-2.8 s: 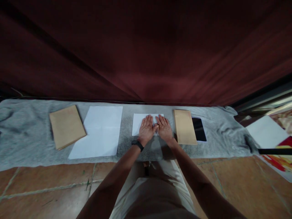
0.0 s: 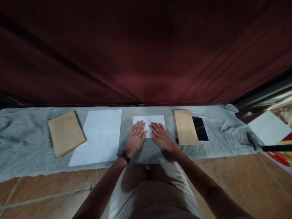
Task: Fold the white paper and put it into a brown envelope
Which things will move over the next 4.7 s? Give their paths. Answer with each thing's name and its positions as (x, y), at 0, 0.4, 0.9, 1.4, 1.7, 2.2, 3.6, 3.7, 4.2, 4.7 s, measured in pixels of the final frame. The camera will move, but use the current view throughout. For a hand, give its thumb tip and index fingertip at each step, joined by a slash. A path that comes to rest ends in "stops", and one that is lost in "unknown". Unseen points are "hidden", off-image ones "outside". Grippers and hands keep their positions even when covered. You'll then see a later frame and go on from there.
folded white paper: (149, 126) (149, 126) (150, 127) (159, 121) (152, 115) (143, 131) (148, 132) stops
left hand: (146, 132)/(145, 123) (144, 133)/(142, 123) (145, 134)/(145, 126) (163, 141)/(157, 126) unknown
right hand: (152, 134)/(149, 127) (160, 128)/(162, 120) (164, 129)/(165, 126) (168, 123)/(167, 125) (151, 129)/(148, 124) (153, 142)/(149, 138) (157, 142)/(152, 136) (157, 142)/(152, 136) (155, 141)/(151, 136) (155, 144)/(150, 134)

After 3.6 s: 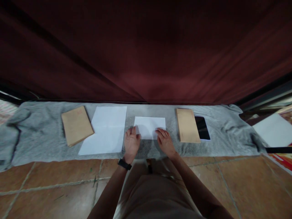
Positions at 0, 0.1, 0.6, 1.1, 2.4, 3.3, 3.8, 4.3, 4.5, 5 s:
left hand: (137, 135)/(136, 127) (137, 136)/(136, 128) (136, 137)/(137, 130) (157, 138)/(155, 128) (142, 132)/(141, 123) (154, 130)/(153, 121) (144, 129)/(143, 121) (151, 141)/(152, 131) (153, 146)/(153, 136) (149, 148)/(150, 138)
right hand: (159, 138)/(154, 132) (159, 137)/(154, 132) (157, 137)/(153, 132) (157, 139)/(152, 130) (145, 130)/(145, 123) (159, 128)/(160, 121) (159, 128)/(160, 120) (159, 128)/(160, 121) (159, 128)/(160, 120) (149, 137)/(148, 129)

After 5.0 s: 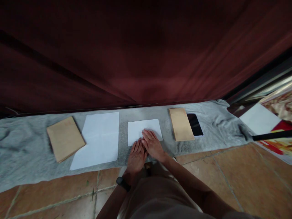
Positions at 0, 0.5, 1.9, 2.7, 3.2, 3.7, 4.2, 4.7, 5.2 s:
left hand: (146, 152)/(146, 142) (147, 151)/(147, 140) (139, 131)/(133, 123) (138, 132)/(132, 124) (138, 132)/(132, 124) (135, 135)/(130, 127) (147, 147)/(145, 137) (142, 152)/(136, 141) (142, 152)/(136, 141)
right hand: (144, 141)/(143, 133) (153, 145)/(153, 135) (154, 145)/(153, 135) (144, 131)/(144, 124) (153, 129)/(155, 121) (158, 130)/(159, 122) (151, 140)/(149, 132) (160, 137)/(162, 130) (159, 133)/(159, 134)

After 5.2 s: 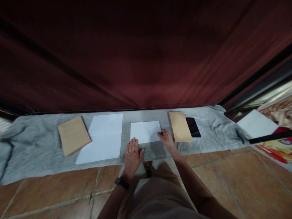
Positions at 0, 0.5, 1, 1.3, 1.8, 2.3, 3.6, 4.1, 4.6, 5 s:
folded white paper: (146, 132) (149, 112) (146, 136) (147, 137) (146, 138) (146, 137) (147, 136) stops
left hand: (142, 150)/(137, 140) (141, 150)/(135, 139) (128, 148)/(129, 140) (145, 141)/(147, 134) (142, 142)/(145, 135) (133, 154)/(142, 144) (137, 140)/(137, 144) (138, 138)/(137, 140) (138, 135)/(136, 138) (138, 134)/(136, 137)
right hand: (159, 134)/(159, 135) (161, 118)/(160, 118) (154, 150)/(148, 148) (155, 153)/(148, 151) (157, 155)/(149, 153) (160, 150)/(152, 145) (159, 139)/(159, 143) (158, 138)/(159, 140) (158, 135)/(160, 138) (158, 135)/(160, 137)

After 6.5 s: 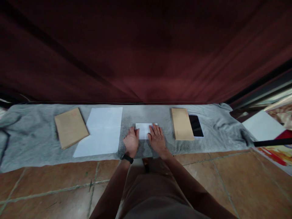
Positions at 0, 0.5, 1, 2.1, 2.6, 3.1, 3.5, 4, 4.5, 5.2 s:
left hand: (137, 131)/(134, 131) (151, 137)/(148, 128) (141, 137)/(138, 128) (146, 136)/(145, 127) (145, 134)/(143, 126) (140, 135)/(138, 126) (140, 135)/(138, 127) (151, 145)/(152, 137) (153, 147)/(155, 139) (153, 147)/(154, 143)
right hand: (149, 135)/(150, 127) (151, 135)/(150, 127) (154, 133)/(155, 126) (152, 135)/(152, 127) (152, 135)/(152, 127) (149, 138)/(148, 130) (148, 139)/(146, 132) (153, 134)/(150, 128) (154, 129)/(153, 123) (141, 138)/(137, 134)

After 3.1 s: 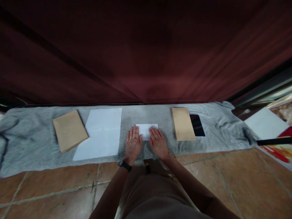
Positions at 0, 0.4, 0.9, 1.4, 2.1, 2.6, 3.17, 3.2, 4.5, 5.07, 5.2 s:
left hand: (140, 137)/(138, 128) (140, 137)/(138, 128) (151, 146)/(152, 138) (154, 149)/(156, 140) (154, 149)/(155, 144) (154, 148)/(155, 141) (152, 148)/(155, 140) (152, 147)/(155, 140) (153, 135)/(154, 127) (145, 149)/(145, 138) (143, 149)/(142, 138)
right hand: (149, 140)/(148, 131) (149, 140)/(147, 133) (154, 135)/(150, 129) (155, 130)/(153, 123) (142, 140)/(137, 136) (141, 131)/(138, 125) (157, 148)/(154, 139) (157, 148)/(154, 139) (158, 147)/(154, 140) stops

